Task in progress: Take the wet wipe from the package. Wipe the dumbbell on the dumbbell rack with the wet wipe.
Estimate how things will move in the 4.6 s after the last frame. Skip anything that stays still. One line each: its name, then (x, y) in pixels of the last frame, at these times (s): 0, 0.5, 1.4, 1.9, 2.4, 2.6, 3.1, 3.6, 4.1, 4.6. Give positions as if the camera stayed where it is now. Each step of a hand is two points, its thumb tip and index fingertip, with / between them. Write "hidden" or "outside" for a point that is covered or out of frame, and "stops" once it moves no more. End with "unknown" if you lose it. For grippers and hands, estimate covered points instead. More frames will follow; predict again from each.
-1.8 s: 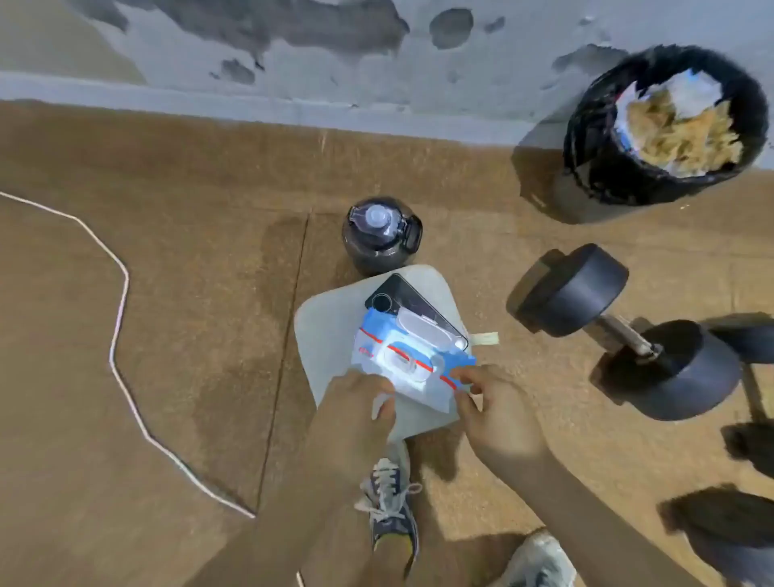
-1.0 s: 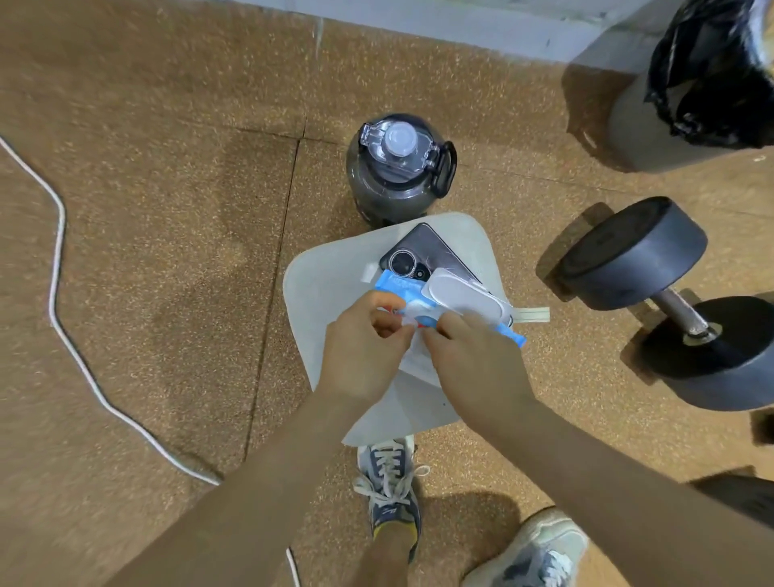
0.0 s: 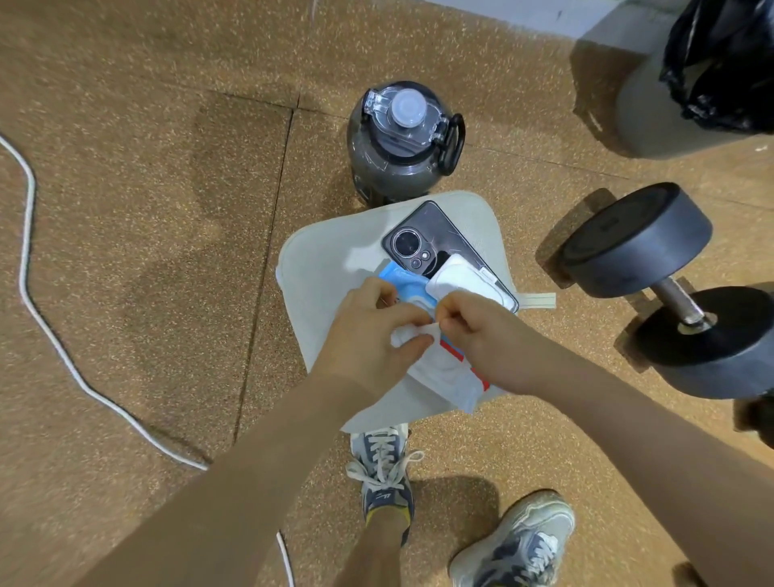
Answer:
white wet wipe: (428, 324) (437, 326) (481, 324) (523, 348) hidden hidden hidden hidden hidden hidden
blue and white wet wipe package: (438, 335) (434, 334) (414, 333) (404, 314) (404, 314) (404, 314) (404, 314) (404, 314) hidden hidden
left hand: (431, 335)/(428, 318) (421, 335)/(427, 318) (406, 368)/(403, 351) (545, 370)/(535, 372) unknown
right hand: (439, 318)/(441, 332) (450, 319)/(450, 324) (500, 345)/(490, 322) (625, 354)/(616, 358) unknown

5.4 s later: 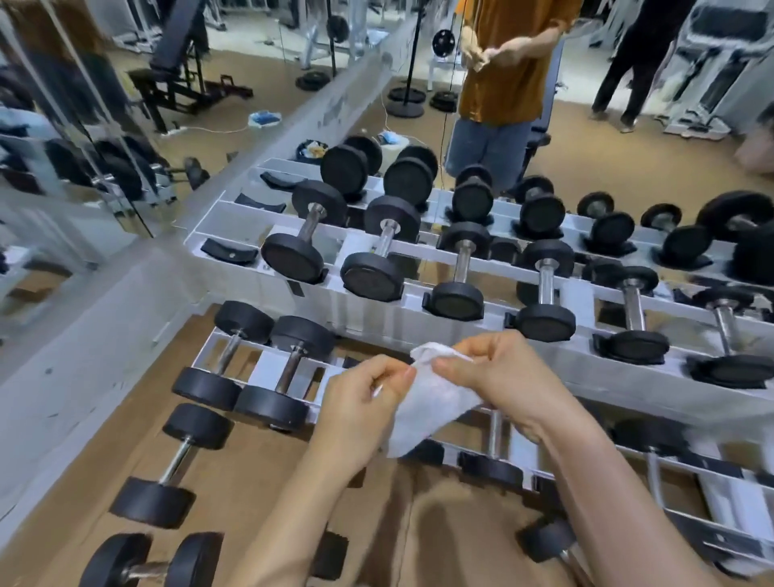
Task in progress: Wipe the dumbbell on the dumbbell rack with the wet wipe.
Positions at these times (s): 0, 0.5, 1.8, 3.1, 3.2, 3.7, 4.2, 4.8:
white wet wipe: (428, 397) (429, 265) (311, 217) (307, 237) (308, 239) (304, 237) (304, 230) (306, 219)
left hand: (409, 369)/(416, 385) (400, 252)/(393, 253) (290, 222)/(293, 214) (290, 231)/(280, 234) stops
right hand: (430, 361)/(435, 373) (441, 206)/(450, 234) (332, 234)/(326, 215) (321, 230)/(309, 226) (316, 233)/(307, 225) (316, 237)/(304, 231) (318, 223)/(310, 227) (318, 211)/(316, 218)

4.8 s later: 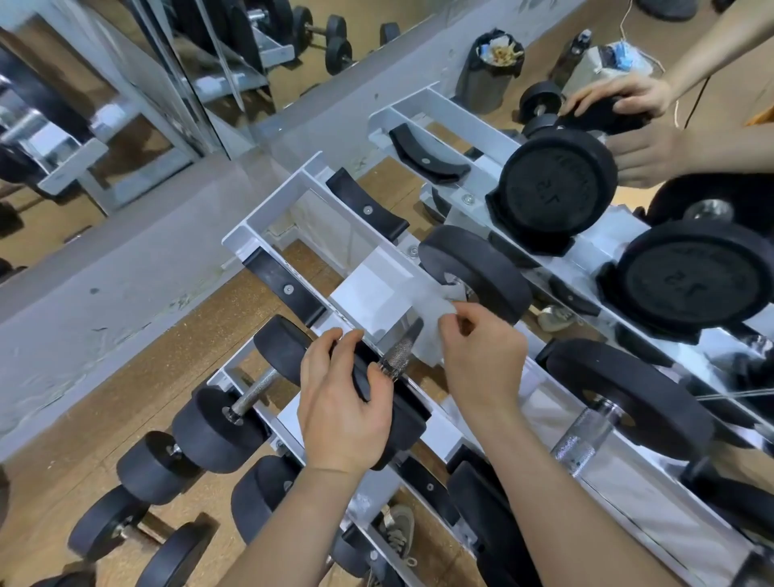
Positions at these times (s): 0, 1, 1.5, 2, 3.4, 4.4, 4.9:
white wet wipe: (426, 315) (431, 317) (395, 373) (425, 292) (412, 370) (428, 307) (388, 341)
left hand: (371, 363)/(358, 331) (371, 362)/(359, 332) (371, 362)/(359, 331) (364, 359)/(356, 330) (388, 364)/(374, 336) (368, 364)/(374, 338) (368, 364)/(377, 339)
right hand: (457, 311)/(447, 319) (452, 327)/(441, 300) (402, 379)/(406, 409) (432, 332)/(426, 305) (414, 382)/(406, 403) (443, 309)/(426, 312) (409, 340)/(401, 337)

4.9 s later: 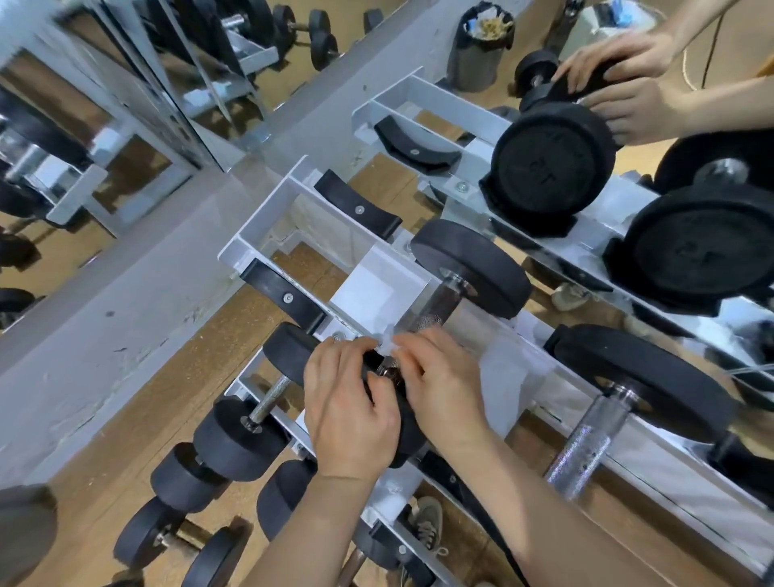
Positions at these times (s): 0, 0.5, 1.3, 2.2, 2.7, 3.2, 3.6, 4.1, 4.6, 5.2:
white wet wipe: (387, 344) (439, 298) (425, 306) (430, 317) (439, 331) (397, 352) (371, 358) (428, 311) (449, 304) (460, 301)
left hand: (367, 370)/(375, 344) (372, 374)/(378, 348) (368, 372)/(377, 354) (353, 360)/(364, 337) (352, 366)/(370, 350) (363, 368)/(375, 356) (357, 362)/(366, 330) (423, 316)/(417, 307) (414, 270)/(416, 275) (454, 303)/(454, 309)
right hand: (408, 342)/(401, 339) (455, 307)/(459, 288) (433, 326)/(425, 315) (448, 325)/(441, 316) (441, 328)/(440, 326) (400, 345)/(391, 346) (385, 361)/(378, 367) (434, 333)/(439, 321) (470, 332)/(469, 330) (470, 326)/(461, 316)

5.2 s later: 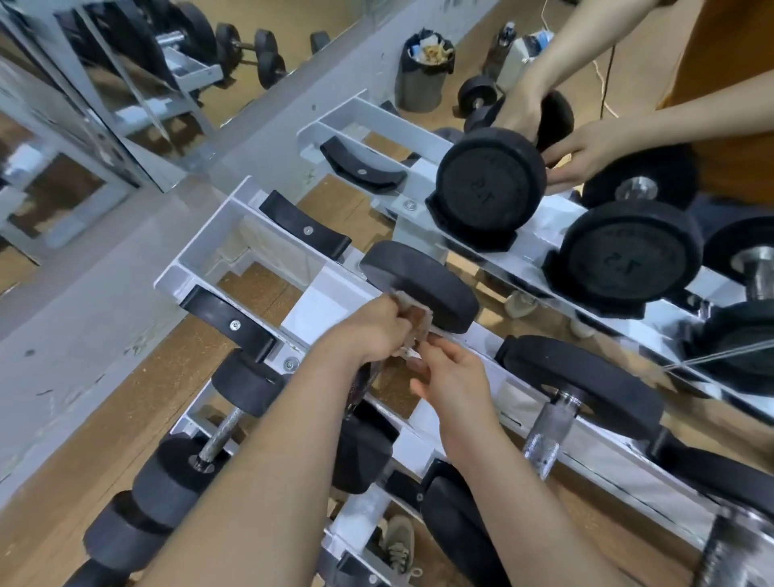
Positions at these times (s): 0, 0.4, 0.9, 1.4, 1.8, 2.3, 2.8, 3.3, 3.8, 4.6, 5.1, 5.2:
white wet wipe: (411, 320) (401, 314) (365, 375) (345, 362) (335, 380) (330, 386) (324, 393) (380, 323) (402, 337) (359, 411) (450, 474) (500, 497)
left hand: (406, 321)/(407, 327) (389, 344)/(377, 324) (318, 381)/(309, 353) (290, 382)/(296, 360) (292, 380)/(299, 358) (294, 383)/(304, 360) (294, 380)/(302, 361) (303, 385)/(310, 365) (300, 382)/(307, 365) (305, 383)/(319, 367) (419, 495)/(436, 484) (438, 519)/(457, 513)
right hand: (421, 344)/(412, 334) (410, 346)/(398, 323) (377, 360)/(380, 366) (385, 355)/(365, 360) (392, 406)/(346, 405) (331, 414)/(329, 436) (352, 402)/(313, 391) (387, 371)/(388, 303) (423, 323)/(406, 321) (355, 408)/(372, 429) (455, 451)/(438, 461) (524, 469)/(501, 463)

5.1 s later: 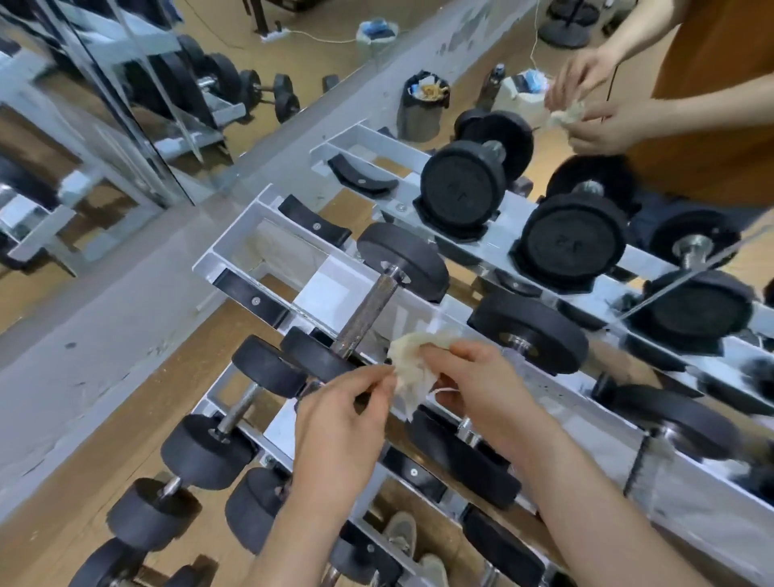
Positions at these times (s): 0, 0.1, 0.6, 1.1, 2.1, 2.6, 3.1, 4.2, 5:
white wet wipe: (414, 366) (447, 375) (517, 433) (494, 405) (482, 372) (524, 366) (492, 371) (459, 414) (480, 423)
left hand: (391, 376)/(403, 368) (403, 388)/(414, 377) (469, 397)/(502, 397) (479, 390)/(476, 375) (459, 425)/(471, 415) (456, 424)/(470, 424) (459, 424)/(469, 428) (456, 422)/(470, 407) (453, 404)/(456, 401)
right hand: (418, 353)/(407, 362) (465, 360)/(451, 359) (551, 410)/(543, 416) (517, 426)/(520, 399) (494, 410)/(475, 377) (512, 369)/(504, 389) (499, 393)/(488, 386) (469, 432)/(447, 436) (502, 412)/(506, 403)

